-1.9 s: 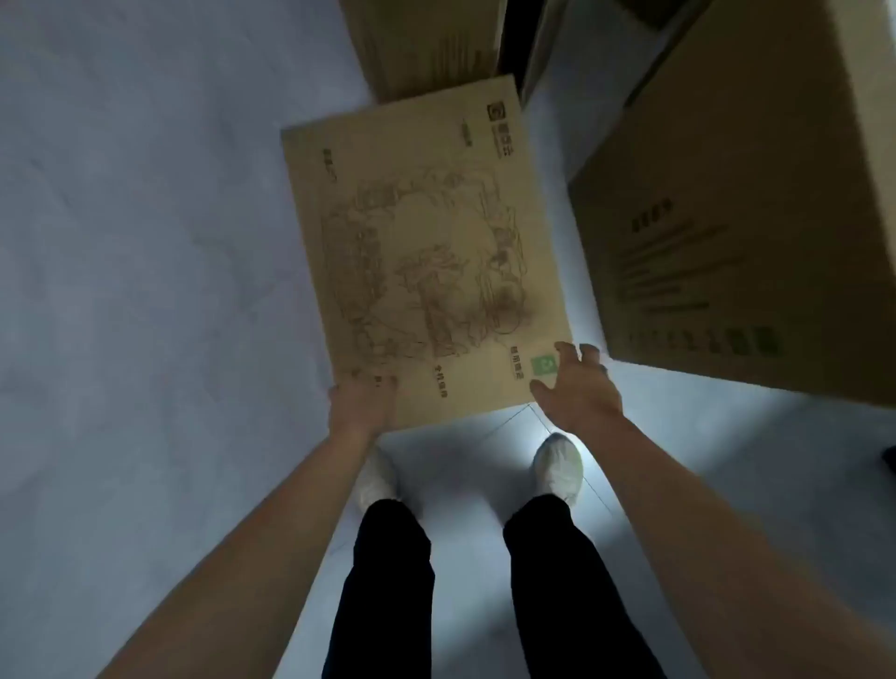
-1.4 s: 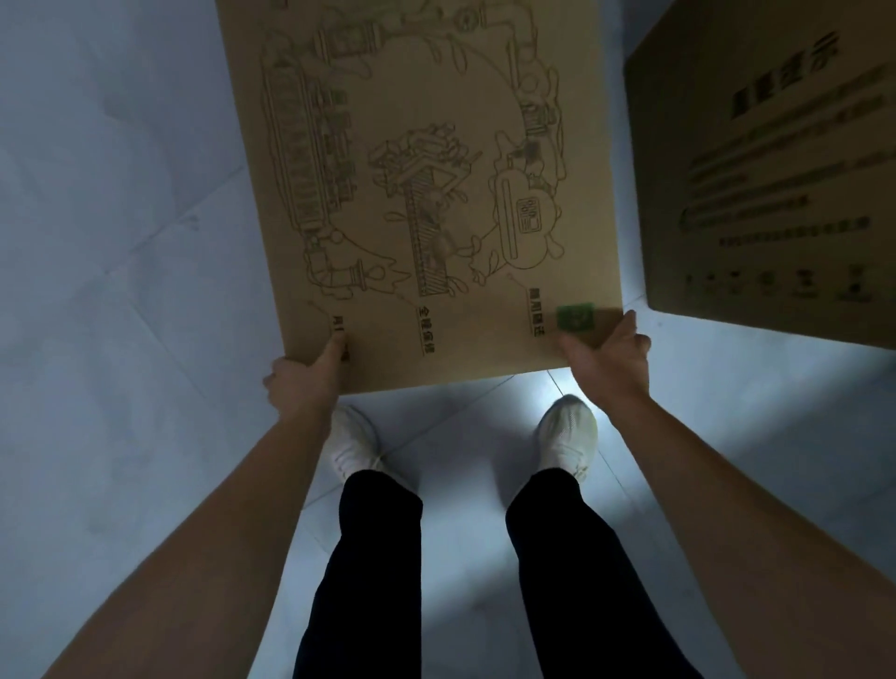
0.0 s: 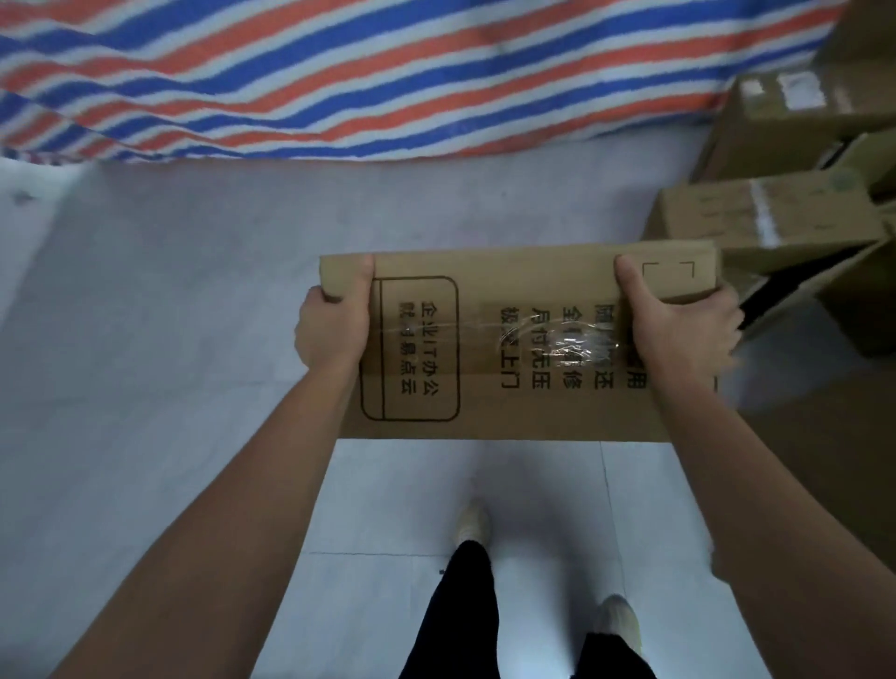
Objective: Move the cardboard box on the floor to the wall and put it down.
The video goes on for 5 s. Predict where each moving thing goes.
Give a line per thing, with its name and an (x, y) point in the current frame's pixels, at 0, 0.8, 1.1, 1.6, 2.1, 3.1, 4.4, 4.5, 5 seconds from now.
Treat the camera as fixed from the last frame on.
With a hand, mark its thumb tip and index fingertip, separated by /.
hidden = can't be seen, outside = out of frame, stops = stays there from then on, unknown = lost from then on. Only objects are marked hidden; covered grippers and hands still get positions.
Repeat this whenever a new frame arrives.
large cardboard box with clear tape: (515, 343) outside outside outside outside outside outside outside outside
right hand: (627, 255)/(717, 286) outside outside outside outside outside outside outside outside

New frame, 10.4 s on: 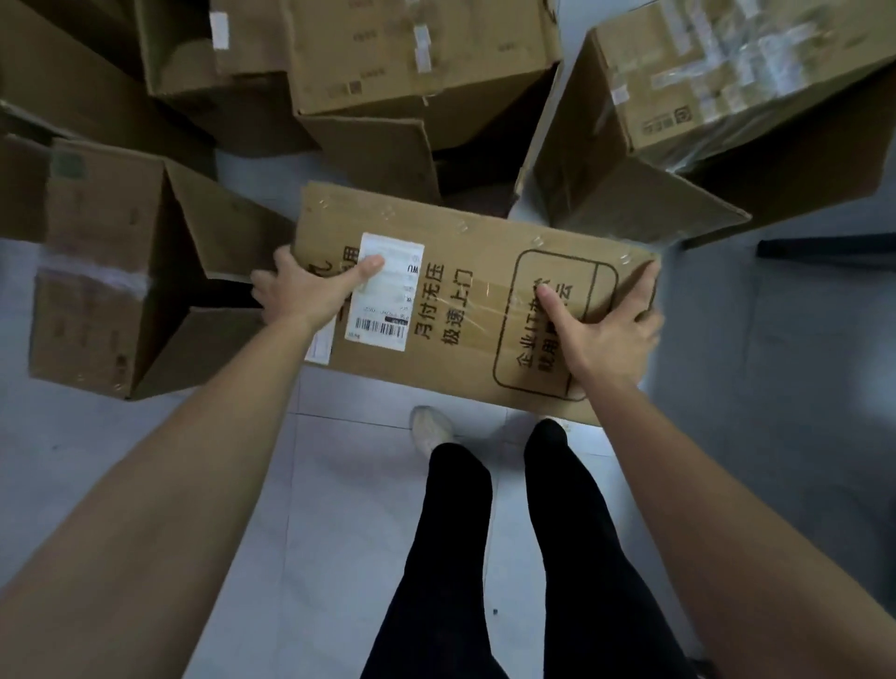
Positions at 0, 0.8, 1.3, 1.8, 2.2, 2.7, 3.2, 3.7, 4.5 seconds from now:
large cardboard box with white shipping labels: (473, 305) (342, 436) outside outside outside outside outside outside outside
left hand: (380, 256)/(294, 245) (127, 593)/(104, 622) unknown
right hand: (544, 284)/(658, 264) (330, 416)/(407, 285) unknown

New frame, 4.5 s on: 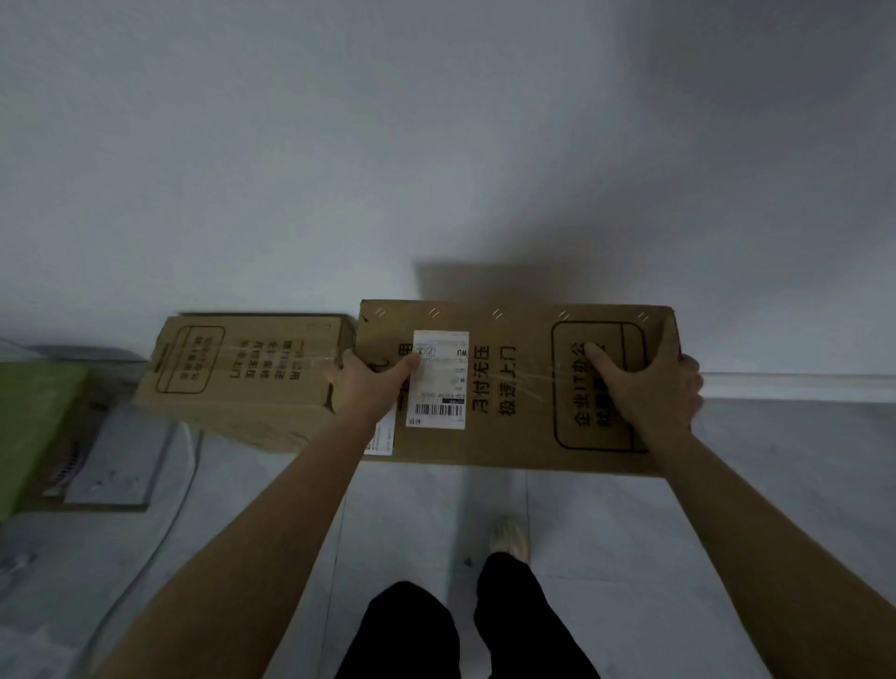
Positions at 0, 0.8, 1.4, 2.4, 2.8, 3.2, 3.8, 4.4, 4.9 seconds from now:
large cardboard box with white shipping labels: (515, 385) (440, 359) (430, 338) hidden hidden hidden hidden hidden hidden
left hand: (423, 347)/(365, 355) (387, 348)/(339, 341) (382, 274)/(377, 301) unknown
right hand: (591, 343)/(676, 318) (484, 345)/(527, 326) (486, 289)/(501, 288) unknown

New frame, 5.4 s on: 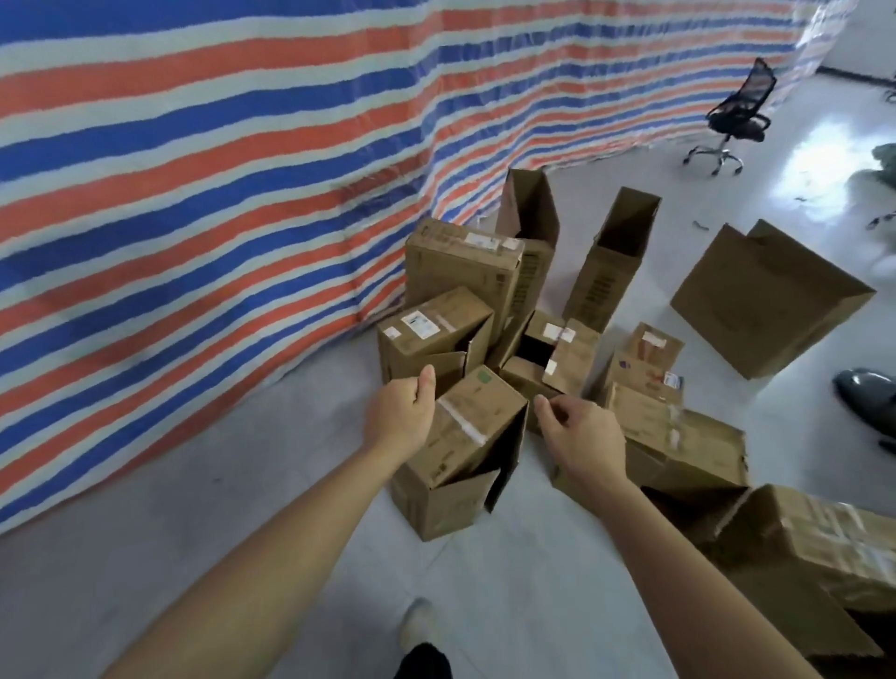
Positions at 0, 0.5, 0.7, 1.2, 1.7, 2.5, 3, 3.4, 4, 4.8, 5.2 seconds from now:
small cardboard box with white tape strip and green logo: (462, 448) (462, 448) (462, 448) (460, 452) (414, 476) (435, 528) (412, 473) (319, 462) hidden hidden hidden
left hand: (429, 367)/(427, 414) (441, 362)/(434, 374) (447, 402)/(425, 403) (452, 435)/(406, 431) (417, 436)/(372, 461) (389, 450)/(393, 452) (343, 427)/(339, 432) (172, 503)/(169, 510) unknown
right hand: (539, 398)/(536, 422) (512, 369)/(517, 381) (498, 411)/(505, 421) (485, 450)/(492, 450) (471, 465)/(488, 479) (477, 440)/(489, 470) (434, 396)/(451, 391) (347, 343)/(345, 342) unknown

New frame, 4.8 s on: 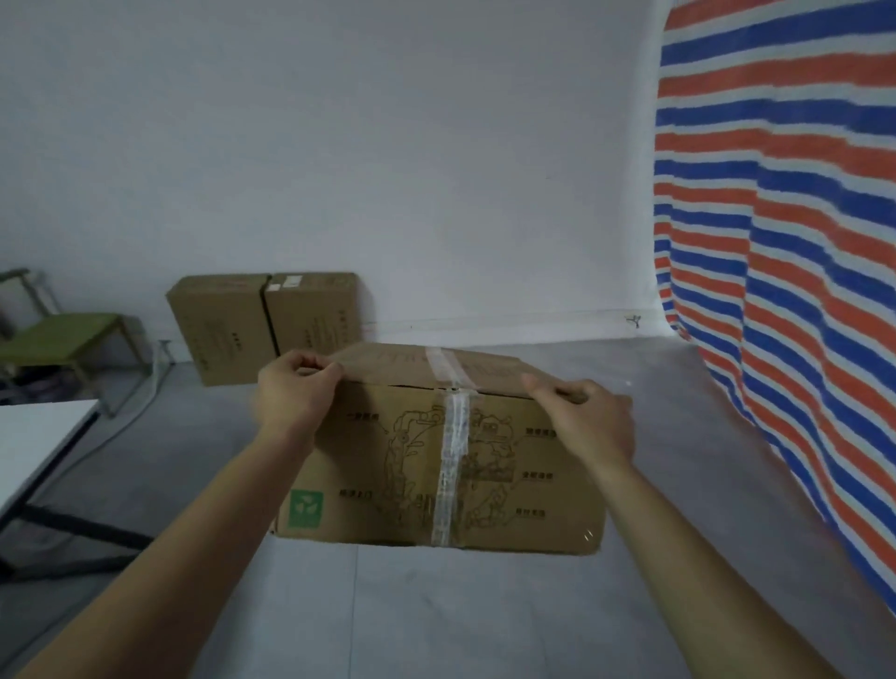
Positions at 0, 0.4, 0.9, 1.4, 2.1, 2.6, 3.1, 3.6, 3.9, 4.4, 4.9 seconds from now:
small cardboard box with white tape strip and green logo: (445, 451) (394, 314) (418, 255) (395, 244) (410, 274) (398, 293) (390, 299) (390, 277) (390, 277) hidden hidden
left hand: (338, 362)/(335, 367) (331, 265)/(328, 268) (375, 228)/(371, 230) (360, 230)/(358, 234) (381, 267)/(380, 270) (372, 284)/(368, 288) (371, 301)/(365, 299) (392, 217)/(388, 222) (410, 143)/(407, 153) (459, 135)/(464, 143) (406, 166)/(408, 187)
right hand: (527, 373)/(549, 392) (449, 265)/(468, 289) (450, 228)/(461, 242) (415, 219)/(426, 234) (425, 261)/(430, 268) (415, 281)/(424, 284) (414, 298)/(427, 306) (422, 214)/(423, 225) (442, 155)/(444, 167) (466, 158)/(463, 172) (364, 221)/(365, 248)

